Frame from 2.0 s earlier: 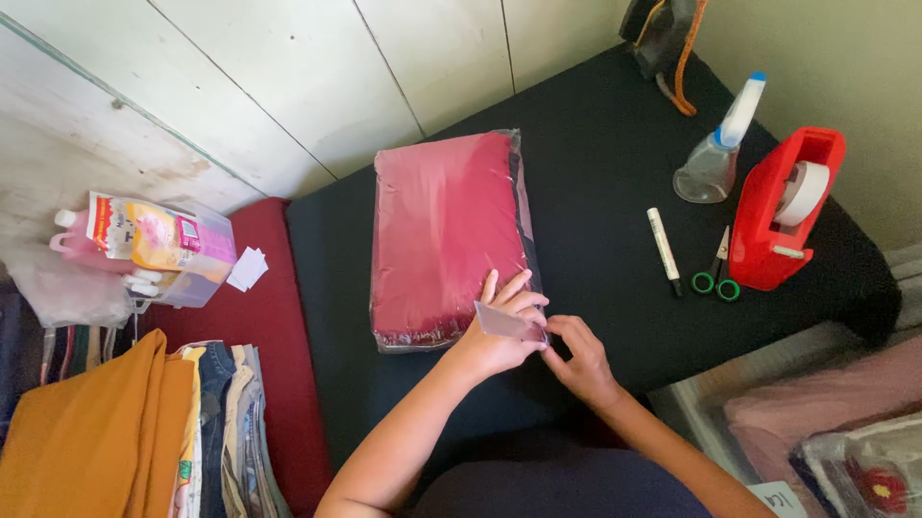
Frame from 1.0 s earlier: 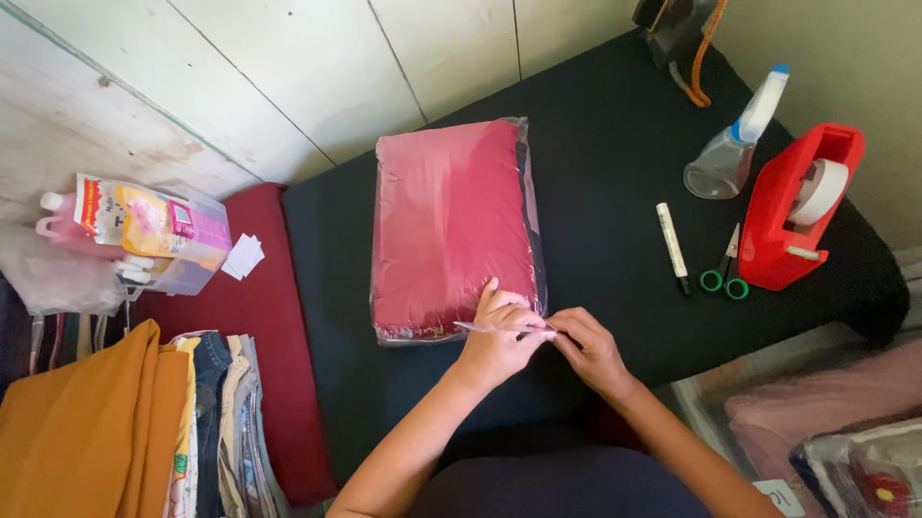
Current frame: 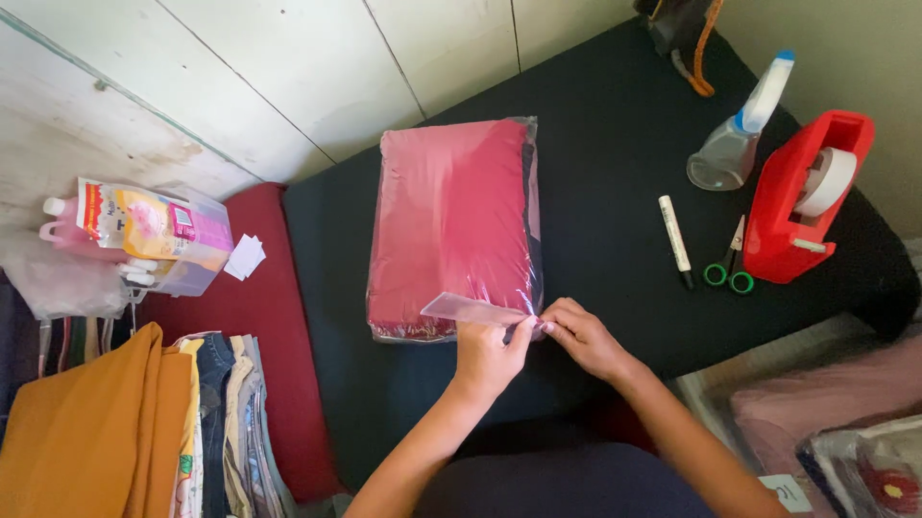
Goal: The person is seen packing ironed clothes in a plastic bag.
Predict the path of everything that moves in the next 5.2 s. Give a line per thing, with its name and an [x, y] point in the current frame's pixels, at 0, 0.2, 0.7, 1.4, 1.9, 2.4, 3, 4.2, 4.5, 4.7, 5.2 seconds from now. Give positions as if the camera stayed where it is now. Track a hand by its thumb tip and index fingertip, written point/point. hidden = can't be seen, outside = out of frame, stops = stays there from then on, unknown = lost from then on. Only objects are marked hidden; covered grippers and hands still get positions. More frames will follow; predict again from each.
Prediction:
strip of clear tape: [475, 309] [477, 305] [481, 292] [431, 274] [433, 274] [439, 270] [458, 310] [464, 332] [460, 337] [458, 347] [441, 350]
left hand: [530, 318]/[527, 325] [529, 316]/[524, 319] [528, 310]/[523, 311] [491, 322]/[480, 314] [482, 319]/[471, 318] [484, 318]/[473, 320] [491, 343]/[487, 340] [486, 350]/[483, 348] stops
right hand: [546, 328]/[540, 331] [544, 324]/[545, 328] [545, 326]/[547, 323] [512, 336]/[517, 335] [534, 328]/[535, 326] [509, 347]/[519, 337] [516, 350]/[517, 345] [520, 352]/[521, 345] [512, 355]/[511, 346] [513, 362]/[510, 354] [505, 375]/[510, 369]

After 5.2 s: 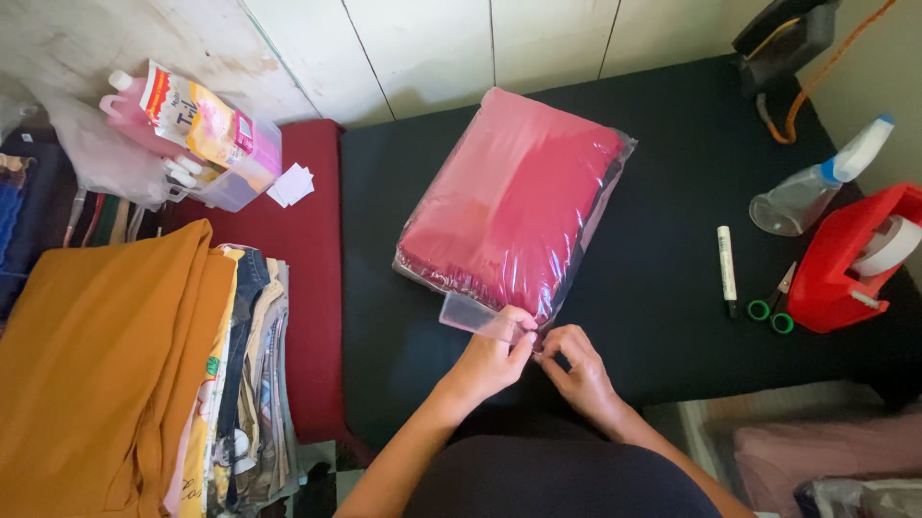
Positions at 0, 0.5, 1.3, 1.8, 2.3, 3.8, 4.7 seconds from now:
strip of clear tape: [484, 319] [495, 320] [490, 315] [489, 309] [490, 297] [486, 285] [489, 285]
left hand: [530, 334]/[527, 322] [530, 334]/[528, 323] [529, 331]/[529, 322] [530, 343]/[529, 311] [532, 320]/[525, 315] [543, 317]/[525, 303] [538, 320]/[519, 308]
right hand: [540, 358]/[549, 353] [542, 354]/[541, 342] [543, 350]/[542, 343] [545, 347]/[549, 334] [551, 332]/[549, 324] [662, 305]/[664, 301] [870, 288]/[860, 288]

